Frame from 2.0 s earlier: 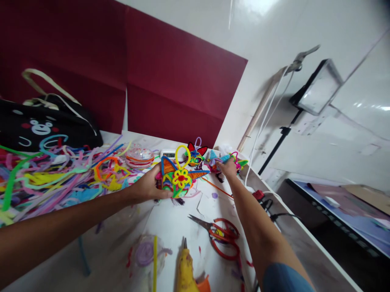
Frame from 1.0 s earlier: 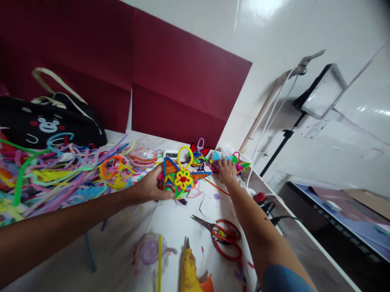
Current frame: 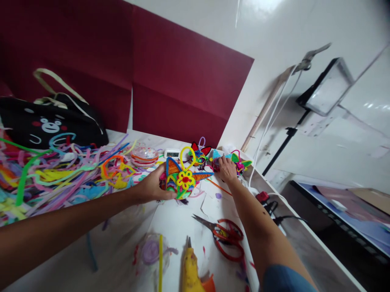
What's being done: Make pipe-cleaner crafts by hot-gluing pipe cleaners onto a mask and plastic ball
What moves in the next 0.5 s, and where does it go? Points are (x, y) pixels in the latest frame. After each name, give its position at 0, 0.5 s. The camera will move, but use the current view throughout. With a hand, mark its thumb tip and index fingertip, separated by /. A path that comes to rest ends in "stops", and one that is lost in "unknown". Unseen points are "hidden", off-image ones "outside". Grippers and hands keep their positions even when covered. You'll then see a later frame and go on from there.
pipe-cleaner mask with yellow flower and orange ears: (185, 181) (196, 176)
left hand: (178, 196)/(177, 168) (190, 191)/(190, 164)
right hand: (218, 167)/(219, 161) (226, 169)/(225, 156)

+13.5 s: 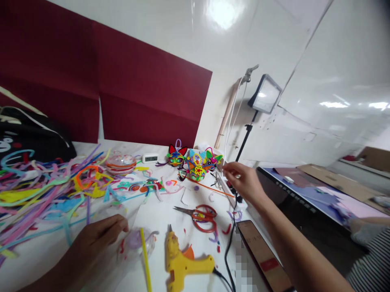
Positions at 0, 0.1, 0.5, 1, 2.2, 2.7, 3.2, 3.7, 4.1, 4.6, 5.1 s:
right hand: (226, 172)/(222, 172) (216, 165)/(212, 165) (198, 155)/(199, 153) (197, 155)/(199, 155) (202, 158)/(204, 158) (203, 159)/(205, 158) (203, 158)/(205, 157) (204, 157)/(204, 154) (200, 156)/(200, 155) (201, 156)/(202, 156) (202, 157)/(204, 157)

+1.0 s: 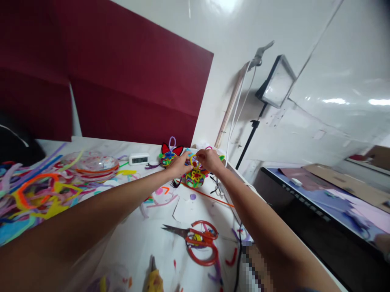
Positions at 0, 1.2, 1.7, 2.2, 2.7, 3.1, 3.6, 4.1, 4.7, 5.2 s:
left hand: (192, 167)/(194, 155) (193, 167)/(196, 159) (193, 167)/(196, 159) (193, 167)/(196, 159) (195, 164)/(197, 159) (198, 163)/(196, 159) (195, 171)/(199, 156) (195, 172)/(199, 153) (199, 164)/(199, 160) (196, 170)/(201, 158)
right hand: (195, 157)/(197, 156) (201, 160)/(203, 160) (202, 161)/(204, 160) (202, 160)/(204, 159) (203, 158)/(203, 156) (198, 157)/(199, 156) (199, 158)/(201, 158) (201, 158)/(203, 159) (203, 162)/(205, 161) (203, 163)/(205, 161)

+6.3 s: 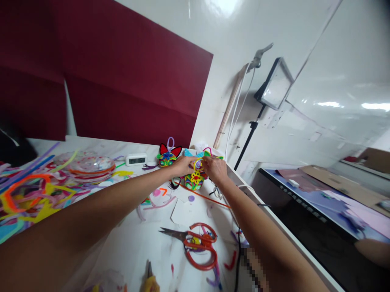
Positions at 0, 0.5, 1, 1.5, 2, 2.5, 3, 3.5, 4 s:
left hand: (192, 171)/(201, 160) (195, 168)/(199, 162) (196, 159)/(195, 155) (178, 142)/(182, 144) (48, 262)/(36, 289) outside outside/(22, 257) outside/(61, 251) outside
right hand: (203, 161)/(203, 161) (200, 160)/(202, 158) (206, 155)/(207, 155) (231, 148)/(224, 158) outside outside (177, 286)/outside outside outside

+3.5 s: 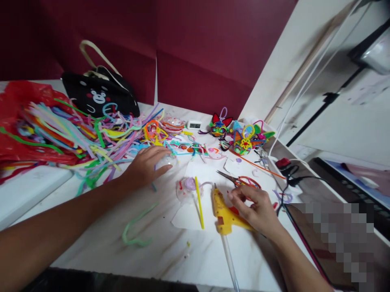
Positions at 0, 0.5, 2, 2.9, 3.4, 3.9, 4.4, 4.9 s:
yellow hot glue gun: (225, 215) (225, 215) (224, 213) (234, 192) (243, 199) (239, 193) (242, 193) (242, 189)
short blue pipe-cleaner piece: hidden hidden hidden (220, 191) (227, 200) (224, 193) (224, 196) (225, 177)
left hand: (171, 168)/(173, 156) (182, 200)/(193, 180) (190, 198)/(195, 178) (184, 204)/(195, 181) (189, 200)/(193, 181) (192, 193)/(199, 187) (226, 185)/(220, 187) (230, 175)/(225, 179)
right hand: (231, 195)/(232, 202) (213, 202)/(213, 206) (242, 224)/(224, 204) (235, 209)/(232, 208) (242, 211)/(236, 213) (238, 207)/(227, 207) (242, 210)/(228, 208) (242, 206)/(231, 201)

